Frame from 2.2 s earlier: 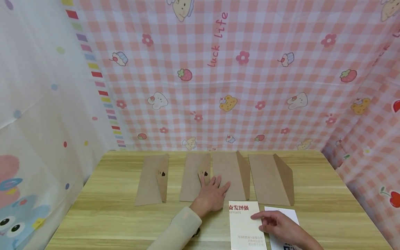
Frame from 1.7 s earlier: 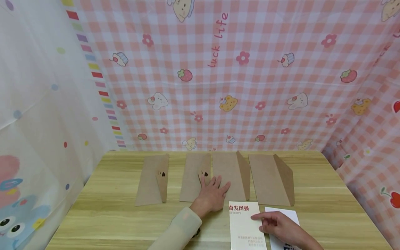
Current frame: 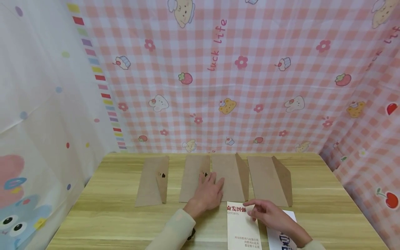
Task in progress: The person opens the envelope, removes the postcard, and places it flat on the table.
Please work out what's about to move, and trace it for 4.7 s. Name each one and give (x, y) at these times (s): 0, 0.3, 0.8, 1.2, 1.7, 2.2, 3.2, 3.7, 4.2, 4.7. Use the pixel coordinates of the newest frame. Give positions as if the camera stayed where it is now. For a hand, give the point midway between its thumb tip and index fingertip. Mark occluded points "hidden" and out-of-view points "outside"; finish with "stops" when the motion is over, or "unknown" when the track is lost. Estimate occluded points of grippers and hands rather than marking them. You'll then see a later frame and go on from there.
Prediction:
left hand: (221, 181) (215, 178) (202, 175) (195, 177) (196, 181) (198, 182) unknown
right hand: (242, 205) (238, 198) (227, 192) (220, 187) (210, 182) (205, 182) (205, 181) (205, 178) (205, 179) (209, 176)

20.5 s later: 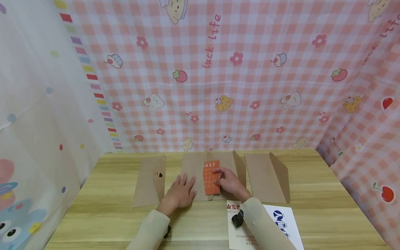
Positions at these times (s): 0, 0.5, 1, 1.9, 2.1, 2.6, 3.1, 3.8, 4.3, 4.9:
orange postcard: hidden (212, 178) (213, 178) (215, 179) (216, 179) (216, 180) (218, 179) (222, 179) (222, 182) (220, 188)

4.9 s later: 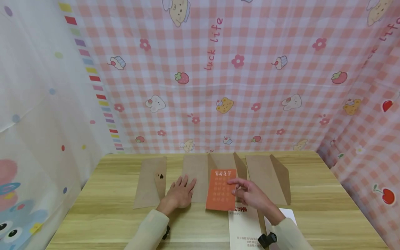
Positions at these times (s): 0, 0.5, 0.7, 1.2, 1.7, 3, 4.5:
orange postcard: (221, 189) (219, 195) (219, 198) (216, 206) (215, 217) (210, 224) (210, 226)
right hand: (227, 185) (225, 189) (224, 191) (222, 199) (220, 209) (216, 216) (216, 214)

